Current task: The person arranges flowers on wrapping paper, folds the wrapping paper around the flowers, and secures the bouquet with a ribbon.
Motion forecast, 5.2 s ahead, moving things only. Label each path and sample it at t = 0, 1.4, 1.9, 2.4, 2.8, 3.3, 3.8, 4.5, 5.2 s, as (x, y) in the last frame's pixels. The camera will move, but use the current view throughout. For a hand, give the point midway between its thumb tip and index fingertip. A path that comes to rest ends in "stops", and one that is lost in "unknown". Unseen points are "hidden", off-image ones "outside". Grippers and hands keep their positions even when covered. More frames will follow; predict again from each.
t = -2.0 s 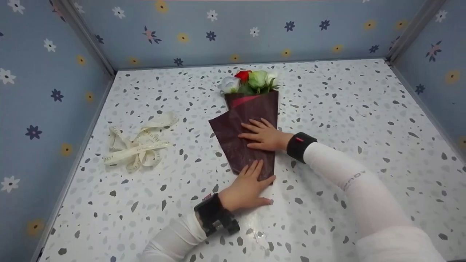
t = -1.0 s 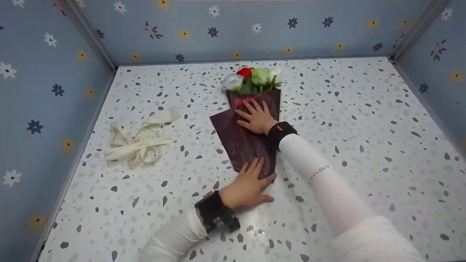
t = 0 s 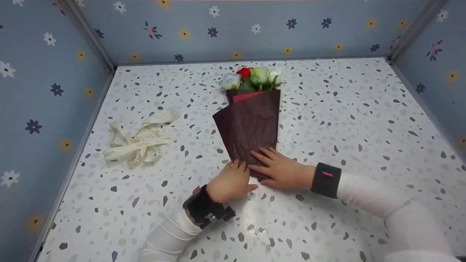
flower bouquet in maroon paper: (251, 120) (310, 95) (318, 93) (323, 91) stops
cream printed ribbon: (141, 141) (141, 141) (141, 141) (141, 141) (141, 141) (141, 141) (141, 141) (141, 137) (153, 137)
left hand: (247, 172) (247, 177) (244, 174) (246, 173) (246, 171) (221, 149) (165, 131) (149, 138) (198, 130)
right hand: (250, 170) (291, 136) (307, 134) (317, 126) (312, 124) (317, 117) (298, 135) (286, 151) (281, 149)

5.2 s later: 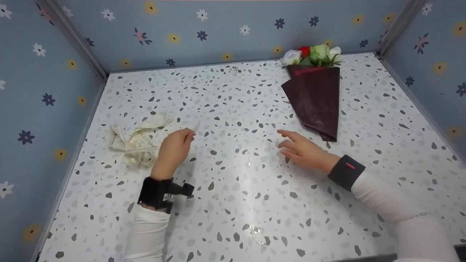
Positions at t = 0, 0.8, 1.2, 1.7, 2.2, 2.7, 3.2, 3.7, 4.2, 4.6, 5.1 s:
cream printed ribbon: (144, 142) (160, 149) (177, 154) (195, 156) (236, 146) (236, 143) (240, 147) (246, 153) (249, 154) (250, 147) (252, 138)
left hand: (190, 133) (249, 154) (243, 157) (241, 146) (232, 145) (228, 143) (229, 147) (238, 153) (229, 151) (211, 143) (208, 133)
right hand: (274, 148) (250, 151) (270, 139) (290, 128) (316, 125) (348, 126) (331, 119) (247, 148) (259, 149) (282, 146) (299, 138)

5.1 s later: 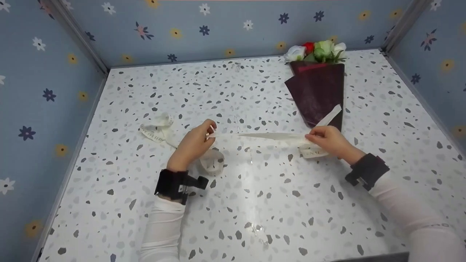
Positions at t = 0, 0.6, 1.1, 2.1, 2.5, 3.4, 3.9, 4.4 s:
cream printed ribbon: (255, 136) (254, 143) (255, 146) stops
left hand: (210, 130) (191, 137) (189, 144) (195, 131) (236, 101) (312, 120) (315, 130) (312, 121)
right hand: (302, 136) (320, 137) (322, 141) (321, 136) (345, 97) (324, 110) (323, 110) (316, 107)

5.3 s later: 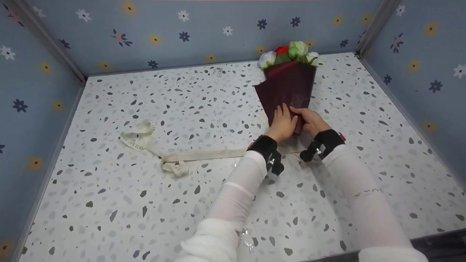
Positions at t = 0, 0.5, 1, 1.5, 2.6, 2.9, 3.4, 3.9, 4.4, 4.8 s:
flower bouquet in maroon paper: (288, 87) (285, 75) (273, 67) (260, 71) (236, 115) (234, 115) (236, 123) stops
left hand: (284, 107) (269, 95) (264, 98) (252, 104) (229, 133) (223, 133) (227, 141) (235, 153) stops
right hand: (284, 105) (278, 103) (270, 105) (257, 111) (244, 138) (238, 140) (241, 151) (242, 151) (249, 137) (237, 147)

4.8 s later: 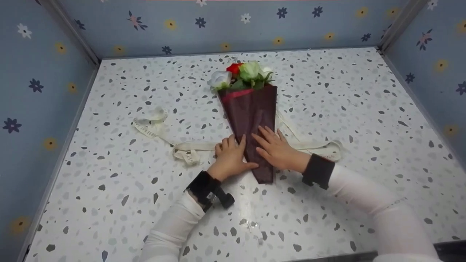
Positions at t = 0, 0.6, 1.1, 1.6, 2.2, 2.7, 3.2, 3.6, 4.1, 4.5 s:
cream printed ribbon: (211, 146) (228, 146) (229, 145) (239, 129) (241, 129) (238, 136) (247, 131) (242, 125) (249, 123) (251, 122)
left hand: (246, 146) (206, 148) (213, 145) (234, 121) (231, 120) (230, 129) (241, 125) (238, 110) (246, 102) (249, 106)

